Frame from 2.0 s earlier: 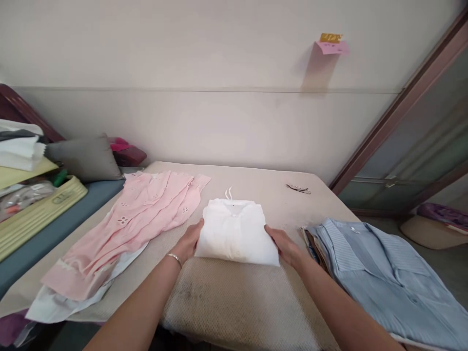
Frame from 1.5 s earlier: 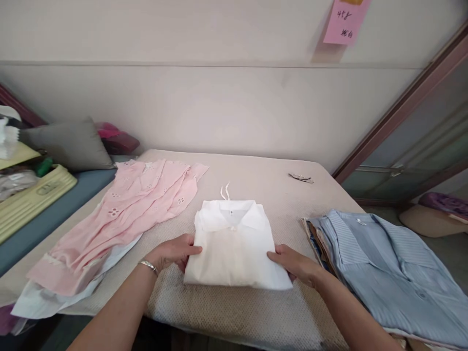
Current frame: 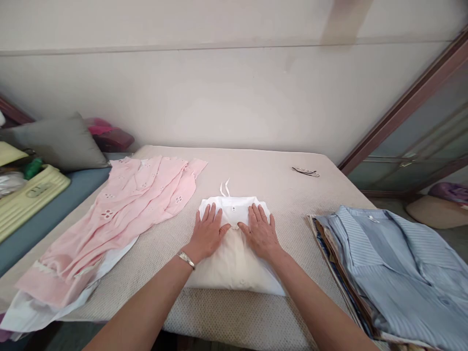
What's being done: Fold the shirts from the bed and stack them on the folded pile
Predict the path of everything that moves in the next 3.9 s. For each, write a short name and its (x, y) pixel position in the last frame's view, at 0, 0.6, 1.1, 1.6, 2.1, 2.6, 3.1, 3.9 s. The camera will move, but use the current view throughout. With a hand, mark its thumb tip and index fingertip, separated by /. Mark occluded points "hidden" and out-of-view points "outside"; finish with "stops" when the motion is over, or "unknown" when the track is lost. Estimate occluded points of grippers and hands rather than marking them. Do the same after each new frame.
left hand: (227, 226)/(221, 211) (231, 241)/(223, 220) (232, 241)/(225, 220) (231, 240)/(224, 219) (232, 241)/(225, 219) (233, 241)/(225, 220) (233, 264)/(231, 238) (207, 235)/(201, 234)
right hand: (241, 223)/(249, 209) (213, 196)/(217, 193) (210, 201)/(214, 196) unknown

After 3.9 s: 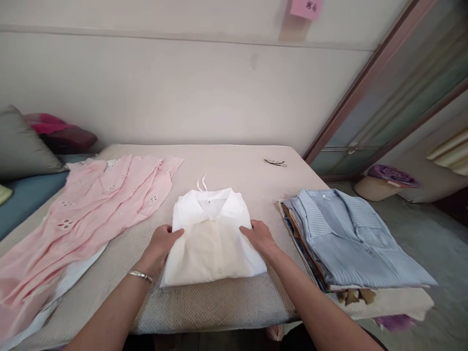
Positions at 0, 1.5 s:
white collared shirt with ties: (212, 239) (363, 234)
left hand: (185, 231)/(179, 231) (325, 220)/(302, 202)
right hand: (244, 227)/(246, 230) (422, 229)/(414, 228)

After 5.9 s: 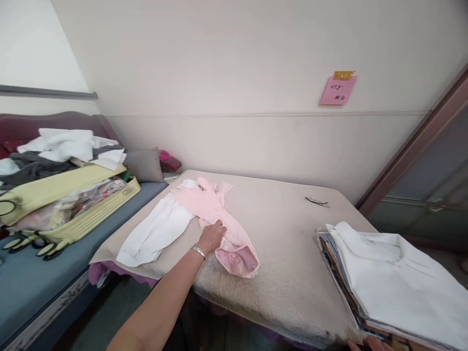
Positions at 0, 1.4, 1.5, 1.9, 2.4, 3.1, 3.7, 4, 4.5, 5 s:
pink eyelet blouse: (214, 216) (188, 216) (186, 215) (178, 216) (186, 211) (205, 218) (206, 219) (214, 212) (256, 235) (265, 167)
left hand: (219, 235)/(223, 235) (163, 211)/(167, 205) (159, 210)/(163, 204) (150, 209)/(150, 205) (164, 204)/(167, 204) (168, 220)/(165, 223) (163, 219)/(163, 223) (148, 203)/(150, 200) (183, 213)/(187, 210) (218, 114)/(216, 121)

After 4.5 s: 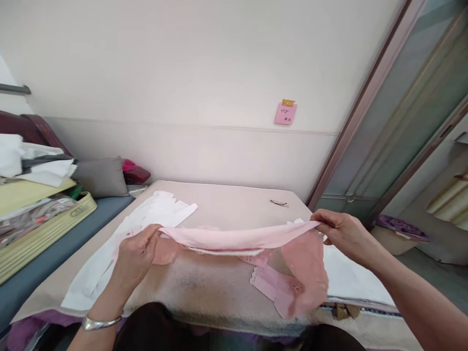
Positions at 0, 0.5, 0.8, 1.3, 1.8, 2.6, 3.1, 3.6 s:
pink eyelet blouse: (234, 244) (237, 178) (242, 170) (233, 219) (232, 216) (234, 215) (232, 223) (232, 233)
left hand: (158, 232)/(163, 228) (192, 129)/(191, 136) (191, 166)/(190, 168) (196, 233)/(192, 242) (198, 233)/(193, 235) (219, 241)/(218, 244) (213, 258)/(223, 259) (212, 281)/(222, 282)
right hand: (313, 225)/(311, 228) (317, 127)/(312, 127) (315, 164)/(318, 174) (284, 239)/(285, 246) (275, 235)/(276, 239) (257, 241)/(256, 244) (261, 262)/(252, 261) (261, 287)/(253, 287)

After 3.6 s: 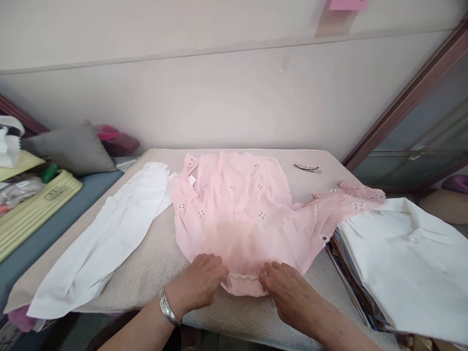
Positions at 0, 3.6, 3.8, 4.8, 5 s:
left hand: (208, 286)/(222, 287) (198, 183)/(197, 179) stops
right hand: (279, 294)/(267, 291) (247, 229)/(243, 232) (273, 173)/(279, 171) (247, 174)/(245, 172) (258, 161)/(258, 161)

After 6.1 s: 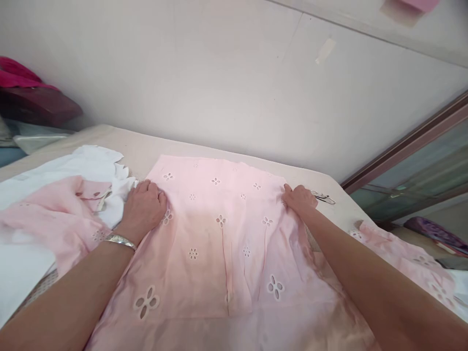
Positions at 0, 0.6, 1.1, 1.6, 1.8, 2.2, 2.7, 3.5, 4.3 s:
pink eyelet blouse: (222, 256) (219, 252) (221, 250) (223, 249) (223, 250) (223, 250) (221, 252) (222, 252) (222, 268)
right hand: (286, 188)/(293, 192) (231, 162)/(231, 156) (224, 184)/(225, 185) (243, 168)/(241, 161) (242, 171)/(240, 169) (255, 163)/(253, 158) unknown

